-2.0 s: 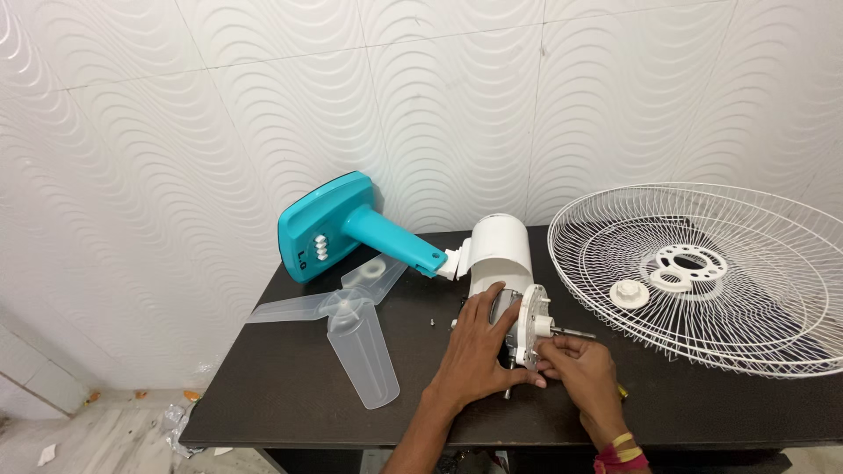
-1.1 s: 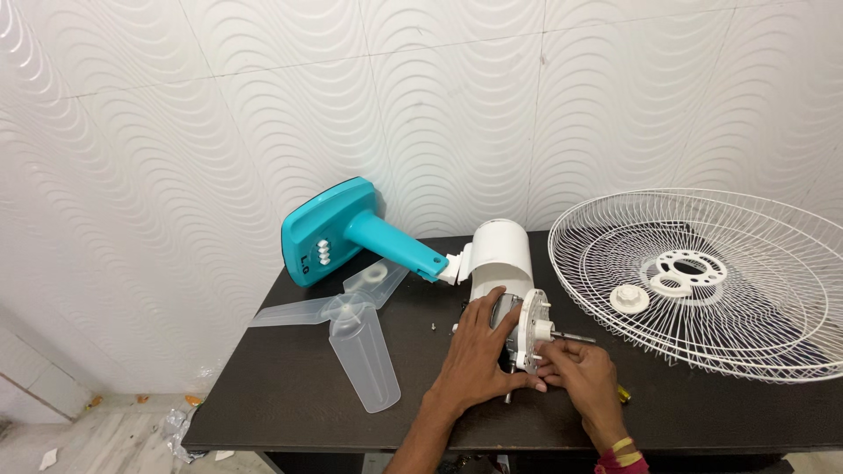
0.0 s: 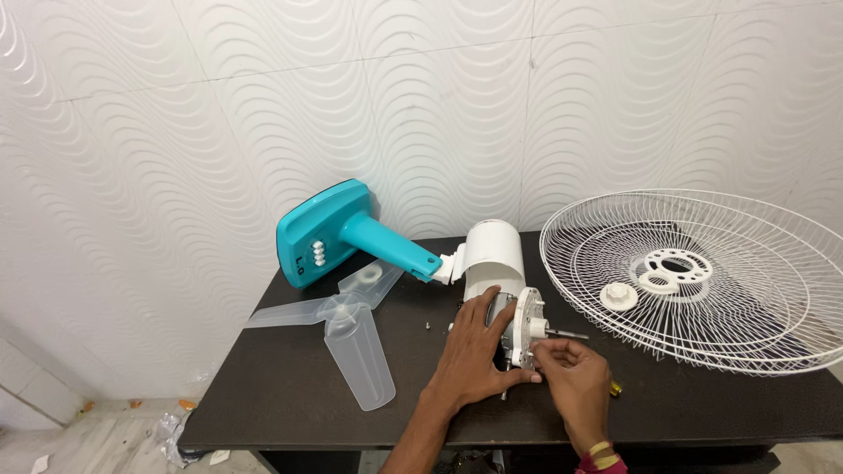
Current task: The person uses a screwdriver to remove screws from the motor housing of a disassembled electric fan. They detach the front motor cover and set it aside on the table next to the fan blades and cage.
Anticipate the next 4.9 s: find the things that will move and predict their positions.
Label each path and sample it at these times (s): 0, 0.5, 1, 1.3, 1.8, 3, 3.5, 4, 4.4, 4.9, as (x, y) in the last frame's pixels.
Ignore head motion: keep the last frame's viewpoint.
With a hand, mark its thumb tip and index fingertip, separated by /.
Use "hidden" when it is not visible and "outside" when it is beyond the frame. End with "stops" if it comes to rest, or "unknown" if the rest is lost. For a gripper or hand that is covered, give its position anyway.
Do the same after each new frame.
left hand: (541, 385)/(512, 301) (542, 385)/(512, 301) (542, 386)/(514, 301) (541, 386)/(514, 302) (543, 386)/(514, 303) (542, 387)/(516, 301) (534, 359)/(523, 340) (493, 319)/(496, 317) (410, 326)/(413, 317) (418, 319)/(417, 316)
right hand: (538, 349)/(539, 346) (535, 345)/(540, 344) (538, 347)/(554, 353) (539, 344)/(563, 346) (542, 345)/(575, 334) (548, 344)/(581, 329) (548, 348)/(577, 328) (556, 344)/(572, 327) (564, 341)/(581, 330) (566, 342)/(583, 331)

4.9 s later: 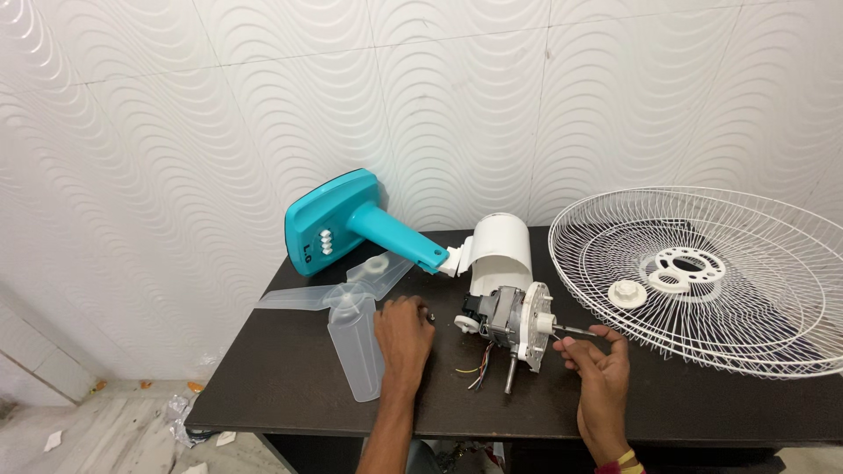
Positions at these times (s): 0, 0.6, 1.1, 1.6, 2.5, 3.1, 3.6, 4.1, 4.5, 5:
yellow-handled screwdriver: hidden (590, 363) (588, 360) (610, 330) (598, 331) (596, 329) (592, 329) (590, 323) stops
left hand: (421, 312)/(421, 309) (446, 309)/(442, 286) (511, 360)/(501, 292) (536, 375)/(521, 295) (538, 379)/(525, 302) (539, 380)/(527, 302) (541, 376)/(526, 301) (536, 374)/(522, 302) stops
right hand: (571, 339)/(588, 329) (584, 356)/(600, 354) (584, 362)/(591, 356) (610, 335)/(614, 326) (595, 328)/(598, 332) (599, 326)/(601, 331) (593, 328)/(595, 335) (587, 328)/(591, 322) (581, 330)/(590, 313) (589, 329)/(593, 323)

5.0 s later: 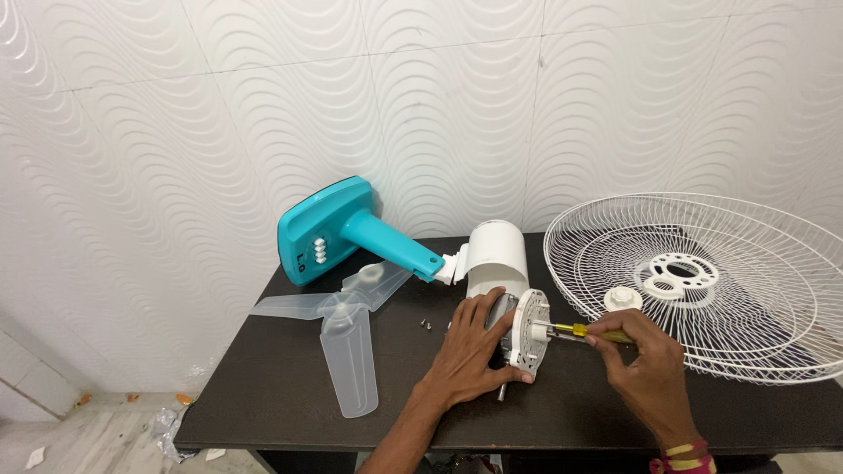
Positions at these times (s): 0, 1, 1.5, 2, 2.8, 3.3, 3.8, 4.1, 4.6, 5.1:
yellow-handled screwdriver: (586, 330) (586, 334) (588, 332) (590, 334) (570, 364) (597, 369) (597, 397) (583, 367) (591, 330) (589, 333)
right hand: (589, 338)/(593, 332) (584, 338)/(594, 324) (584, 335)/(595, 329) (584, 339)/(591, 327) (562, 341)/(570, 336) (629, 315)/(603, 348) (610, 333)/(599, 371) (590, 365)/(595, 369) (596, 332)/(592, 320) (596, 335)/(588, 323)

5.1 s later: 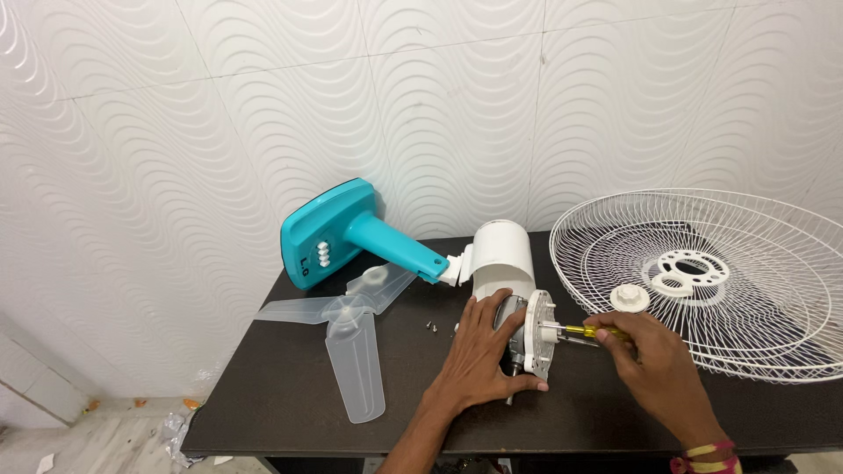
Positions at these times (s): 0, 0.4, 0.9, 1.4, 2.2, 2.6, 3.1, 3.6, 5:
yellow-handled screwdriver: (593, 332) (594, 333) (597, 334) (591, 333) (594, 336) (592, 338) (590, 339) (596, 334) (562, 342)
right hand: (600, 334)/(591, 322) (596, 333)/(595, 326) (602, 333)/(595, 326) (595, 336)/(590, 323) (586, 342)/(588, 328) (595, 326)/(590, 328) (589, 336)/(582, 332) (572, 339)/(577, 312) (549, 329)/(550, 317)

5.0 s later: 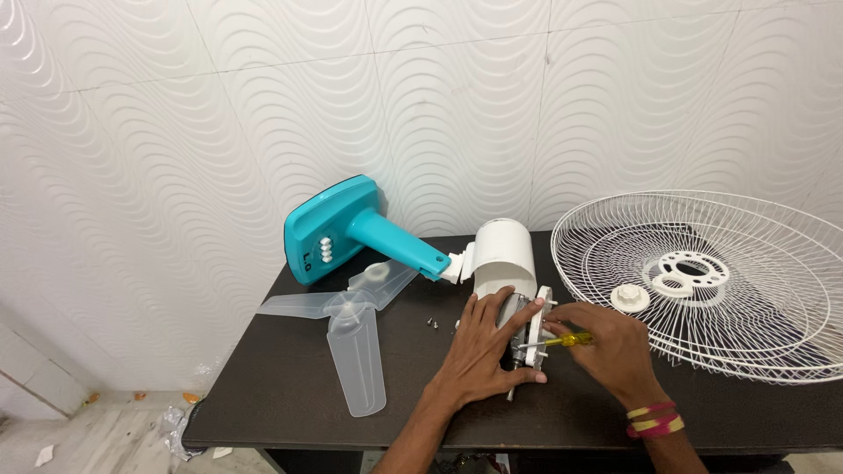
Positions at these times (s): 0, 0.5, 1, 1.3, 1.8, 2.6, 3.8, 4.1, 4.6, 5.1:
yellow-handled screwdriver: (564, 341) (560, 343) (559, 346) (569, 348) (586, 345) (545, 357) (573, 360) (568, 364) (569, 366) (585, 389)
white perforated front motor cover: (539, 327) (540, 327) (542, 327) (544, 327) (546, 325) (554, 310) (556, 333) (559, 333) (563, 330) (573, 345)
left hand: (547, 390)/(539, 301) (547, 392)/(542, 304) (547, 392)/(541, 303) (550, 392)/(542, 302) (543, 372)/(530, 301) (518, 343)/(508, 336) (417, 339)/(408, 312) (441, 318)/(435, 296) (526, 358)/(506, 296) (521, 348)/(500, 296)
right hand: (550, 328)/(551, 316) (548, 332)/(555, 321) (550, 329)/(558, 321) (562, 324)/(565, 328) (565, 318)/(563, 316) (521, 333)/(528, 333) (542, 363)/(575, 299) (532, 372)/(565, 294) (546, 366)/(572, 294) (547, 387)/(590, 314)

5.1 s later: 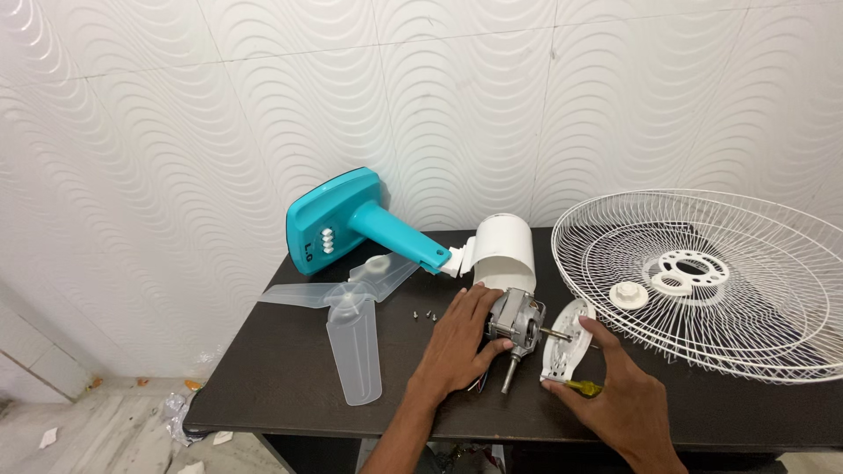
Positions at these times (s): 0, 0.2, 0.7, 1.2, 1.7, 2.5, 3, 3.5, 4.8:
yellow-handled screwdriver: (578, 386) (573, 379) (615, 393) (689, 393) (595, 376) (577, 361) (595, 359) (592, 352) (567, 344)
white perforated front motor cover: (568, 341) (571, 342) (598, 369) (627, 362) (629, 348) stops
white cylindrical rear motor housing: (503, 252) (503, 252) (503, 252) (503, 252) (500, 247) (488, 234) (485, 233) (505, 245) (497, 243)
left hand: (516, 344)/(497, 292) (518, 346)/(501, 292) (519, 351)/(504, 294) (478, 307)/(482, 305) (484, 306)/(489, 290) (520, 356)/(507, 292) (531, 380)/(503, 287) (523, 366)/(517, 303) (500, 336)/(489, 292)
right hand: (542, 383)/(586, 311) (538, 376)/(593, 316) (574, 394)/(635, 355) (635, 400)/(681, 382) (559, 384)/(578, 365) (550, 357)/(562, 332) (568, 365)/(588, 340) (585, 355)/(593, 341) (555, 344)/(559, 329)

